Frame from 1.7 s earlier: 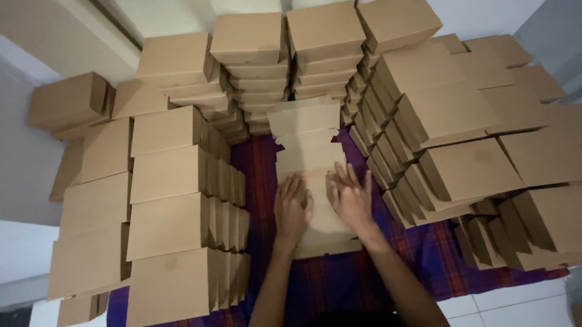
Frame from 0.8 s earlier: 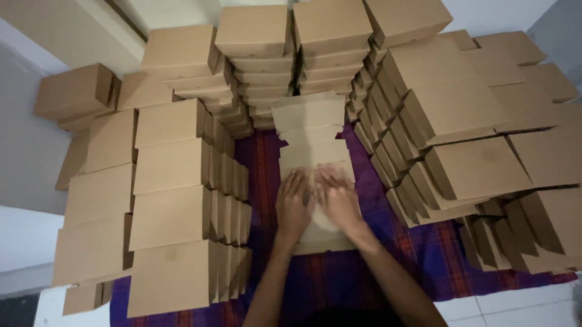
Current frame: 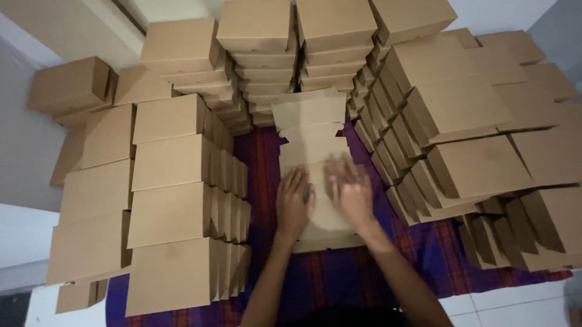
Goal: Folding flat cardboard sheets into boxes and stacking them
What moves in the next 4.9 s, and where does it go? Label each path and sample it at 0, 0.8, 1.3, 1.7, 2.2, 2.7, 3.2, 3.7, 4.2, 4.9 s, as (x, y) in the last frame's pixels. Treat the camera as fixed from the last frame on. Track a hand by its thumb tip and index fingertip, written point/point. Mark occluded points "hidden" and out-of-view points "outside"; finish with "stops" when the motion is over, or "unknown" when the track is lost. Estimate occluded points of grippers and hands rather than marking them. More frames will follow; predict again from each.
flat die-cut cardboard box sheet: (313, 143) (308, 142) (314, 166) (314, 167) (316, 168) (313, 156) stops
left hand: (312, 190)/(307, 175) (296, 192)/(294, 189) (305, 197)/(283, 174) (310, 202)/(299, 182) (306, 208)/(297, 179) (300, 170)/(293, 166) (298, 176)/(287, 160) (302, 182)/(298, 179) (303, 182)/(300, 177) (321, 185)/(318, 170)
right hand: (325, 178)/(326, 166) (328, 170)/(329, 170) (337, 205)/(341, 210) (351, 204)/(337, 174) (344, 199)/(335, 173) (332, 173)/(343, 162) (324, 183)/(325, 167) (329, 187)/(327, 166) stops

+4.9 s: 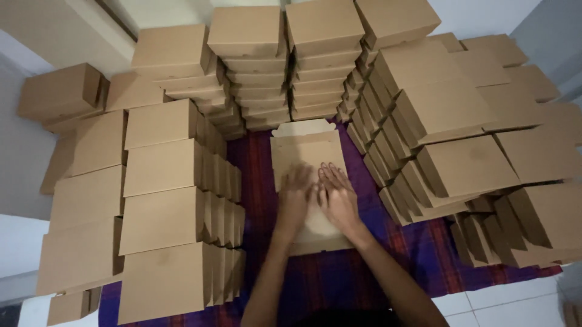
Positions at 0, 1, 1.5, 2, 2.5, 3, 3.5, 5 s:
flat die-cut cardboard box sheet: (308, 158) (305, 160) (306, 158) (305, 159) (305, 159) (305, 158) (305, 159) (312, 185)
left hand: (313, 187)/(310, 172) (296, 192)/(293, 181) (295, 193)/(293, 179) (295, 193)/(291, 178) (295, 191)/(291, 178) (295, 191)/(290, 177) (294, 192)/(291, 178) (269, 186)/(271, 173)
right hand: (322, 186)/(321, 171) (315, 186)/(318, 176) (331, 188)/(329, 174) (325, 188)/(323, 176) (320, 190)/(319, 176) (308, 190)/(309, 179) (304, 192)/(302, 178) (347, 193)/(341, 194)

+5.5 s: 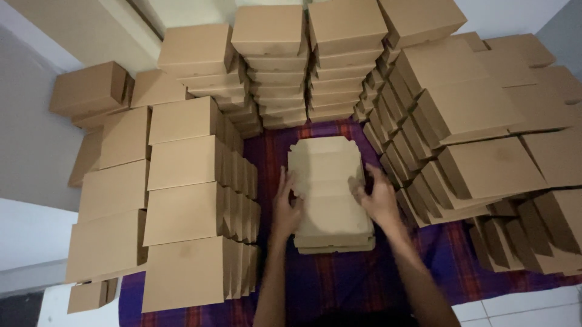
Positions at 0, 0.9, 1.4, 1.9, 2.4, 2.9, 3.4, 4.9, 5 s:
left hand: (302, 196)/(297, 170) (309, 196)/(290, 171) (313, 178)/(309, 153) (325, 175)/(316, 159) (317, 175)/(313, 160) (319, 176)/(314, 161) (320, 177)/(313, 160) (331, 165)/(324, 153) (339, 164)/(332, 151)
right hand: (360, 190)/(364, 171) (339, 162)/(339, 140) (332, 162)/(329, 160) (341, 170)/(338, 155) (329, 164)/(328, 153) (327, 169)/(321, 154) (321, 177)/(323, 168) (334, 180)/(331, 162) (335, 184)/(333, 164)

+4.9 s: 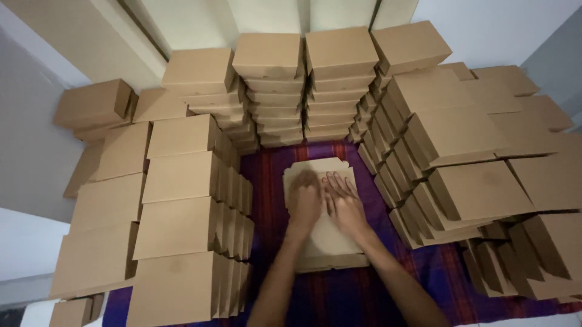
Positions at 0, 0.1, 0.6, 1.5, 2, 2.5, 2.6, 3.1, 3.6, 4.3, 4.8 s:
flat die-cut cardboard box sheet: (325, 212) (324, 210) (325, 209) (326, 211) (326, 211) (327, 211) (325, 211) (323, 208) (321, 204) (322, 196) (323, 204)
left hand: (325, 184)/(318, 172) (333, 183)/(326, 171) (328, 185)/(324, 175) (310, 178)/(315, 175) (313, 185)/(299, 176) (307, 193)/(300, 181) (303, 195)/(295, 181) (301, 197)/(285, 184) (292, 192)/(286, 185) (293, 184)/(293, 177) (286, 191)/(296, 182)
right hand: (328, 199)/(326, 182) (330, 202)/(327, 183) (331, 193)/(330, 179) (332, 193)/(329, 178) (332, 193)/(329, 180) (331, 194)/(333, 178) (333, 196)/(338, 187) (331, 200)/(343, 174) (341, 190)/(345, 172) (339, 179)/(351, 152) (339, 192)/(339, 182)

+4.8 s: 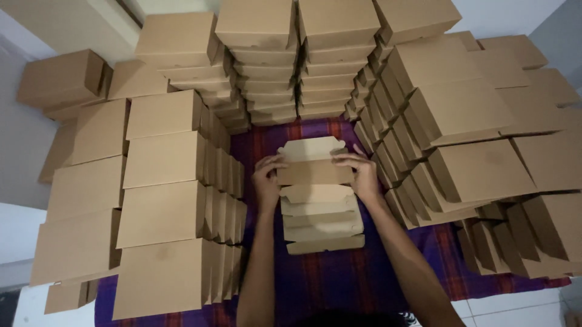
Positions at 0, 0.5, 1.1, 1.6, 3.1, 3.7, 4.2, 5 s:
left hand: (278, 173)/(289, 164) (308, 185)/(310, 179) (310, 188)/(309, 176) (311, 191)/(309, 177) (309, 192)/(306, 179) (327, 178)/(319, 164) (317, 179)/(315, 179) (306, 178)/(301, 169)
right hand: (334, 174)/(334, 163) (344, 172)/(336, 166) (332, 169)/(331, 159) (329, 175)/(327, 162) (315, 176)/(314, 165) (329, 189)/(326, 174) stops

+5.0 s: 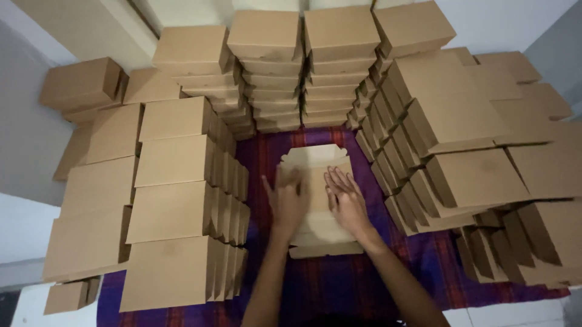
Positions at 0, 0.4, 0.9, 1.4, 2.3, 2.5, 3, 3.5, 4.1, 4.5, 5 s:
flat die-cut cardboard box sheet: (317, 192) (319, 191) (319, 192) (318, 190) (321, 155) (315, 151) (298, 188) stops
left hand: (307, 180)/(303, 172) (317, 183)/(313, 173) (322, 182)/(319, 174) (291, 193)/(281, 183) (292, 190)/(281, 180) (287, 196)/(274, 184) (290, 189)/(276, 171) (340, 188)/(334, 165) (340, 190)/(339, 174) stops
right hand: (329, 191)/(326, 173) (330, 190)/(326, 173) (330, 190)/(326, 175) (325, 187)/(327, 170) (375, 148)/(369, 144) (361, 155)/(360, 154) (337, 176)/(340, 156) (347, 180)/(341, 174) (346, 170)/(340, 162) stops

